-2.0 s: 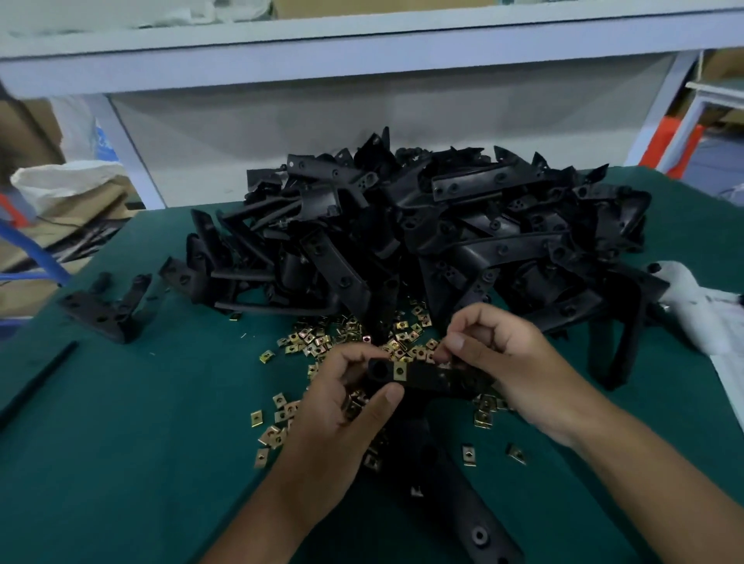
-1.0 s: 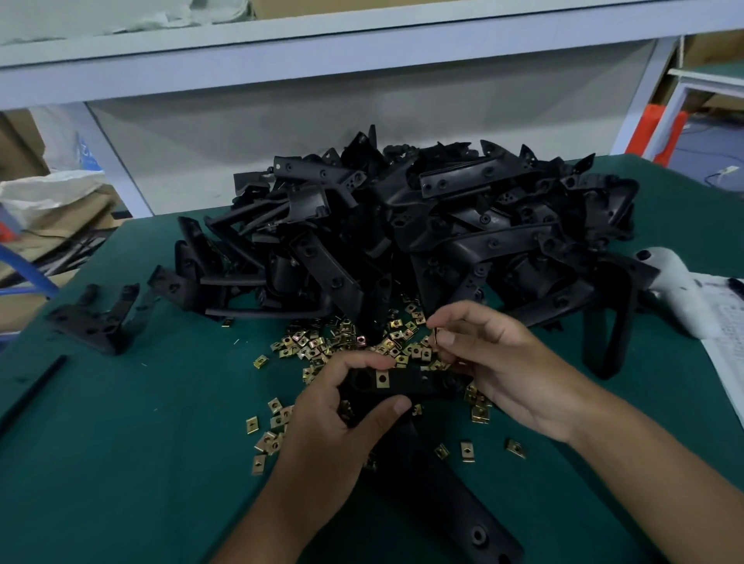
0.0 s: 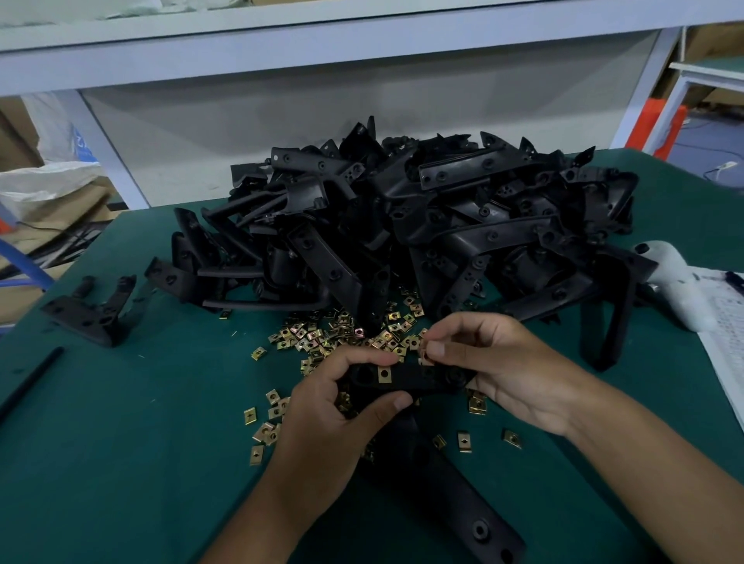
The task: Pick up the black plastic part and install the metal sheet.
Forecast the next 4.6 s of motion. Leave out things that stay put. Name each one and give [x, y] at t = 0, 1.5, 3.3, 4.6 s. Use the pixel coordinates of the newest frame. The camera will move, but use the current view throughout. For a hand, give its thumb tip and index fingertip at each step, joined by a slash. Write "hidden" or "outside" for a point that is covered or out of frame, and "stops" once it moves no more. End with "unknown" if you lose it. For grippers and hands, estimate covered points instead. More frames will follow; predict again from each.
small brass metal clip: [385, 374] [370, 360] hidden hidden
left hand: [409, 398]/[395, 358] [401, 375]/[378, 343] [406, 365]/[412, 349] [350, 336]/[317, 296]
right hand: [430, 350]/[422, 338] [414, 375]/[416, 321] [592, 400]/[583, 368] [433, 377]/[424, 361]

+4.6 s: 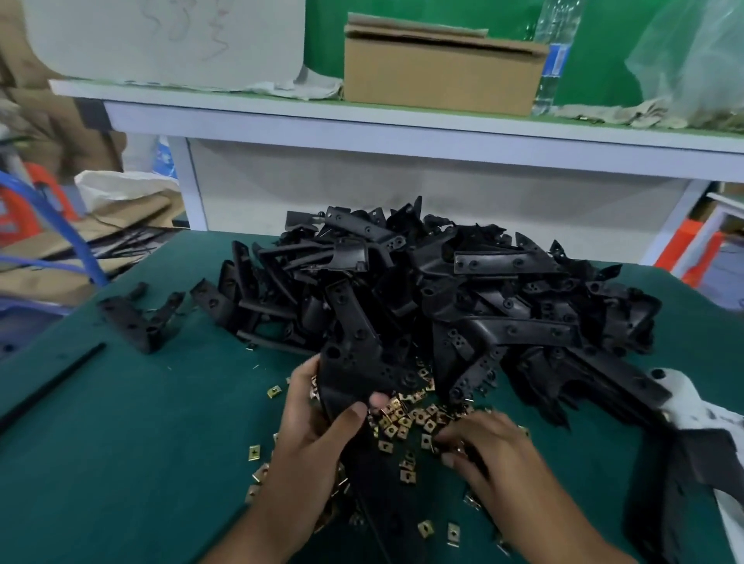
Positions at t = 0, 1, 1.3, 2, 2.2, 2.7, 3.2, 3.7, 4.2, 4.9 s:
black angled plastic part: [363, 436] [384, 472] [386, 479] [395, 508] [395, 512] [396, 511] [396, 516] [394, 510] stops
small brass metal clip: hidden [467, 411] [452, 419] [438, 431] [434, 437] [434, 439] [434, 442] [431, 439] [425, 434] [419, 442]
left hand: [367, 401]/[345, 356] [409, 436]/[398, 416] [412, 444]/[405, 424] [437, 471]/[422, 434] [435, 473]/[422, 436] [433, 473]/[422, 437] [436, 475]/[425, 437] [429, 472]/[419, 444] [425, 468]/[413, 446] [423, 465]/[421, 424]
right hand: [434, 457]/[428, 438] [468, 412]/[459, 414] [455, 432]/[437, 404] [442, 434]/[429, 428] [439, 443]/[435, 440] [440, 441]/[438, 440] [442, 440]/[432, 437] [445, 430]/[426, 423] [441, 445]/[426, 421] [457, 440]/[426, 419]

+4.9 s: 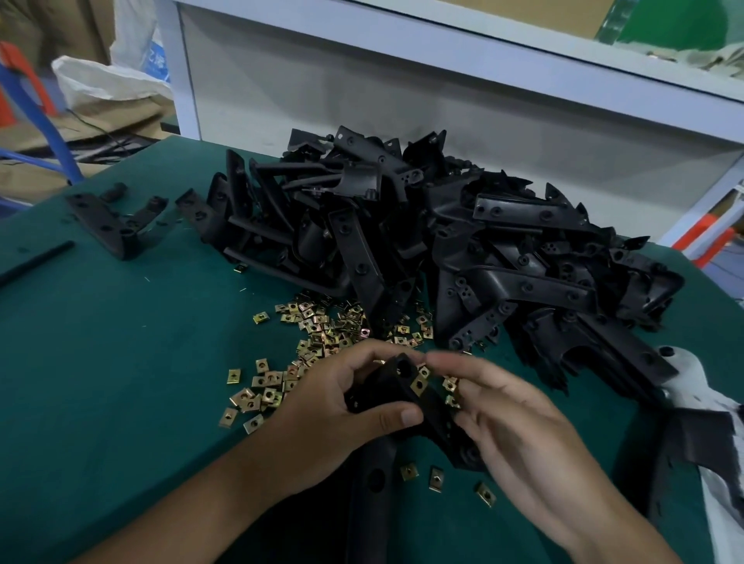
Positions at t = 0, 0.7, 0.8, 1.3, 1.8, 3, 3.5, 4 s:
black angled plastic part: [381, 447] [382, 426] [384, 427] [384, 426] [386, 433] [386, 437] [499, 459] hidden
small brass metal clip: [418, 385] [396, 364] [396, 363] [397, 362] [398, 371] [395, 372] [466, 374] outside
small brass metal clip: hidden [472, 367] [476, 368] [465, 365] [446, 380] [433, 397] [526, 385] hidden
left hand: [420, 410]/[423, 367] [406, 384]/[404, 359] [408, 385]/[402, 355] [405, 385]/[401, 351] [408, 399]/[406, 358] [405, 399]/[399, 364] [480, 403]/[469, 357] outside
right hand: [459, 389]/[426, 363] [467, 378]/[451, 338] [468, 374]/[450, 344] [463, 374]/[447, 351] [453, 386]/[437, 362] [433, 426]/[431, 384] [527, 410]/[528, 369] unknown

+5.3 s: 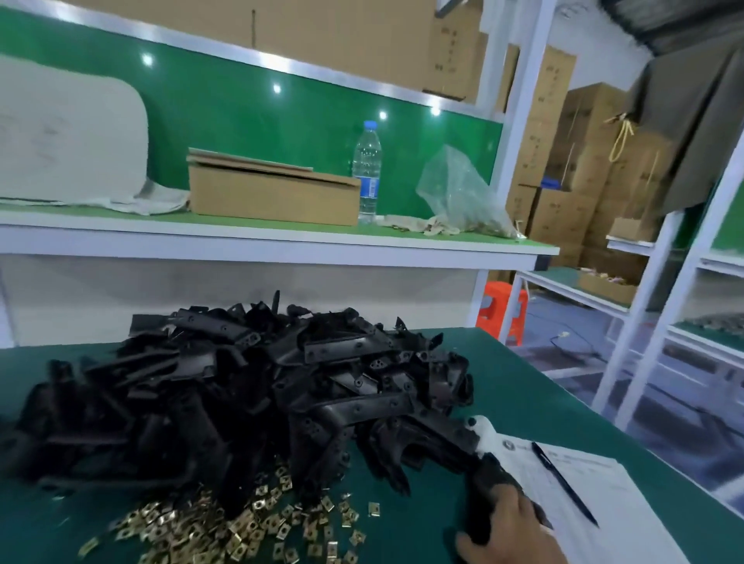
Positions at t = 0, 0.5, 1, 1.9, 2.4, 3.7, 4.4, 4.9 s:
black angled plastic part: hidden hidden [246, 539] outside outside outside outside outside
small brass metal clip: hidden hidden hidden hidden [265, 529] outside outside outside

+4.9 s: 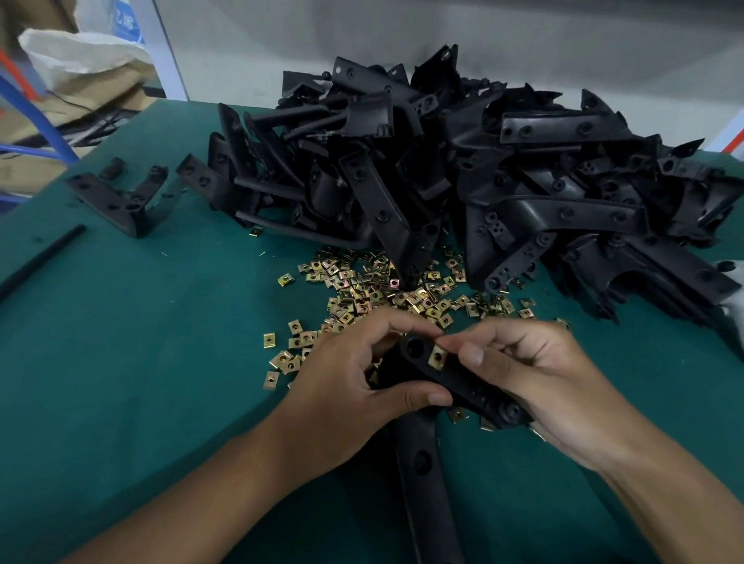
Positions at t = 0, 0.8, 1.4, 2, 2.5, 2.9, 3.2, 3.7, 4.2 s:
black angled plastic part: [416, 428] [418, 425] [412, 402] [410, 402] [411, 401] [408, 403] [408, 402] [407, 400] [422, 411]
small brass metal clip: [438, 357] [429, 360] [417, 339] [415, 334] [415, 334] [415, 335] [415, 334] [413, 331] [417, 328]
small brass metal clip: hidden hidden [463, 340] [463, 337] [465, 336] [467, 341] [465, 339] [460, 356] [471, 348]
left hand: [457, 385]/[442, 326] [448, 385]/[441, 347] [435, 361]/[429, 328] [430, 355]/[429, 325] [430, 357]/[428, 326] [431, 353]/[427, 321] [432, 354]/[427, 324] [428, 354]/[420, 318] [436, 352]/[424, 318]
right hand: [473, 348]/[437, 344] [447, 345]/[449, 337] [460, 344]/[467, 335] [475, 335]/[459, 329] [473, 324]/[461, 322] [477, 335]/[463, 327] [473, 334]/[460, 329] [492, 332]/[455, 334] [473, 379]/[461, 334]

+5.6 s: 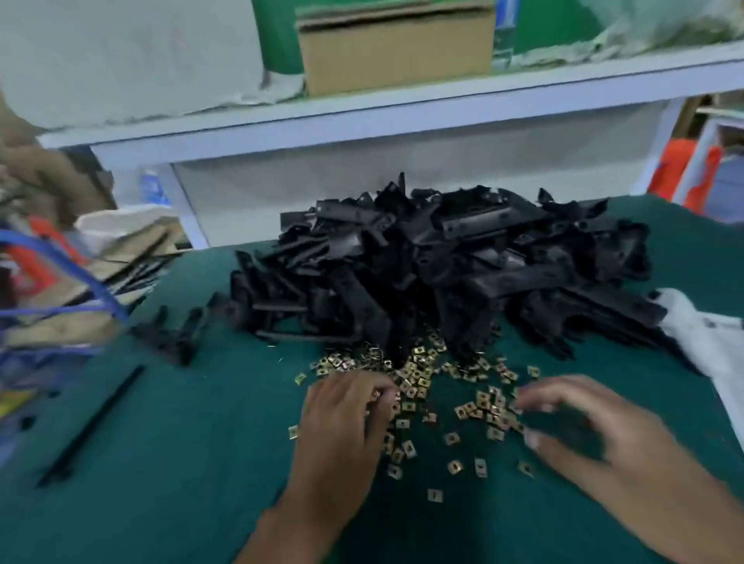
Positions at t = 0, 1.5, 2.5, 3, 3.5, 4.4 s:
black angled plastic part: [366, 308] [415, 455] [422, 480] [421, 474] [417, 481] [414, 467]
small brass metal clip: hidden [443, 366] [438, 389] [428, 408] [430, 422] [410, 413]
left hand: [392, 388]/[395, 391] [418, 423]/[392, 394] [424, 451]/[414, 410] [418, 441]/[407, 400] [420, 442]/[414, 400] [404, 421]/[411, 394]
right hand: [535, 433]/[514, 383] [448, 368]/[432, 360] [435, 406]/[428, 384] [434, 410]/[443, 402] [432, 416]/[448, 416] [445, 408]/[449, 400]

